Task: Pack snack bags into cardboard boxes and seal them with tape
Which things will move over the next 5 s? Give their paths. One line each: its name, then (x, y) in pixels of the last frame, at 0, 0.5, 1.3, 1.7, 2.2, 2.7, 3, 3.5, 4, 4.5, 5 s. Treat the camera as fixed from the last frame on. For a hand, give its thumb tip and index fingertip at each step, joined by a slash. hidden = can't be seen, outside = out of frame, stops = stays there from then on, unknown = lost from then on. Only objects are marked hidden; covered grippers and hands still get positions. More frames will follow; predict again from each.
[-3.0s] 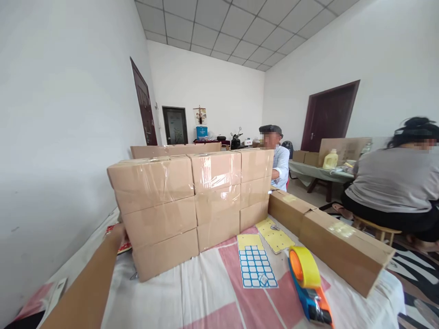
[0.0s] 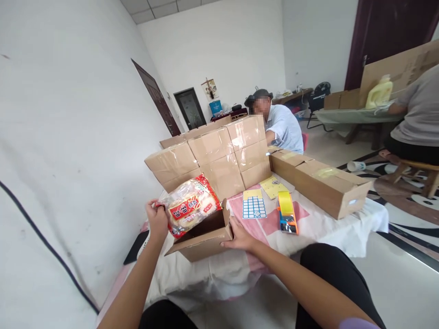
small brown cardboard box: (202, 239) (202, 239) (199, 244) (206, 235) (207, 237) (203, 236) (203, 234) (200, 232) (203, 236) (207, 230) (205, 228)
red and clear snack bag: (190, 206) (198, 212) (191, 211) (195, 202) (191, 218) (193, 213) (195, 219) (203, 222) (203, 222) hidden hidden
left hand: (165, 204)/(160, 201) (176, 210)/(179, 207) (163, 197)/(159, 198) (185, 229)/(178, 218) (175, 232)/(173, 225) (172, 231)/(171, 225) (174, 230)/(173, 223) (180, 227)/(179, 216) (179, 226)/(188, 222) (186, 228)/(185, 214) (188, 227)/(192, 218)
right hand: (222, 247)/(222, 217) (222, 246)/(225, 212) (209, 218)/(210, 180) (205, 204)/(206, 192) (195, 208)/(201, 204) (204, 207)/(204, 199) (208, 211)/(201, 213) (221, 199)/(219, 196) (223, 230)/(216, 214) (219, 212)/(221, 193) (217, 210)/(213, 204)

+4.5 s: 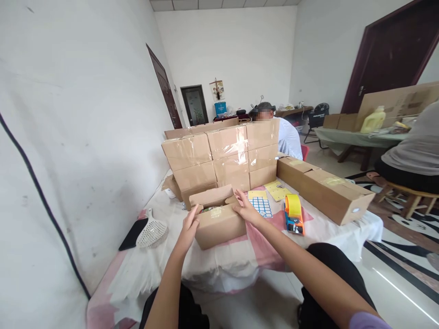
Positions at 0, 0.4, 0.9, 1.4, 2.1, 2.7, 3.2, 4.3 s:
tape dispenser with yellow roll: (294, 213) (294, 213) (294, 213) (295, 214) (295, 212) (280, 230) (277, 227) (275, 234)
left hand: (197, 218)/(195, 204) (200, 217)/(202, 209) (220, 221)/(218, 210) (220, 221)/(216, 211) (222, 221)/(218, 207) (279, 253)/(280, 248) (280, 254)/(281, 253) (271, 237)/(257, 210)
right hand: (231, 206)/(233, 188) (231, 203)/(227, 197) (263, 195)/(261, 188) (294, 205)/(296, 200) (291, 209)/(290, 206) (280, 215)/(269, 214) (282, 207)/(275, 215) (269, 224)/(262, 213)

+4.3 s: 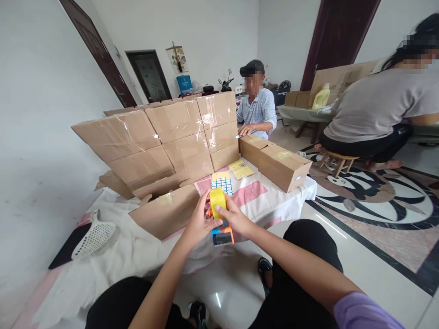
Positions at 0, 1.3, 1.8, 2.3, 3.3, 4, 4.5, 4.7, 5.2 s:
tape dispenser with yellow roll: (219, 216) (235, 196) (257, 179) (251, 182) (240, 186) stops
strip of clear tape: hidden hidden (207, 223) (197, 214) (208, 222) (219, 207) (185, 207) (162, 195) (165, 198)
left hand: (220, 218)/(211, 193) (230, 230)/(224, 239) (204, 221)/(202, 233) (193, 221)/(190, 233) (207, 228)/(206, 238) (163, 200)/(153, 190) (160, 201)/(167, 198) (167, 208)/(166, 197) (166, 216)/(168, 200)
right hand: (216, 207)/(213, 196) (236, 183)/(234, 178) (264, 168)/(260, 167) unknown

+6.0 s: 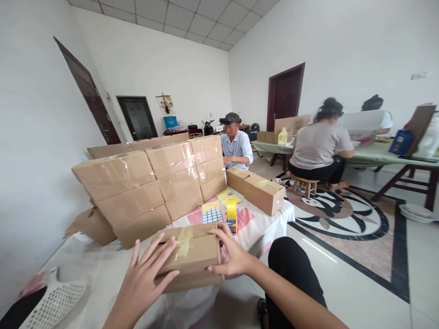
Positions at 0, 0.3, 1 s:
small brown cardboard box: (189, 257) (297, 228) (287, 204)
strip of clear tape: (184, 243) (296, 211) (286, 193)
left hand: (172, 268)/(175, 242) (167, 264)/(169, 241) (186, 256)/(192, 238)
right hand: (209, 276)/(207, 232) (316, 247)/(325, 222) (294, 216)/(304, 200)

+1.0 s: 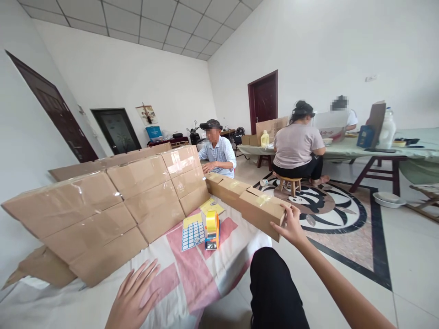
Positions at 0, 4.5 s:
left hand: (155, 289)/(161, 266) (81, 314)/(67, 306)

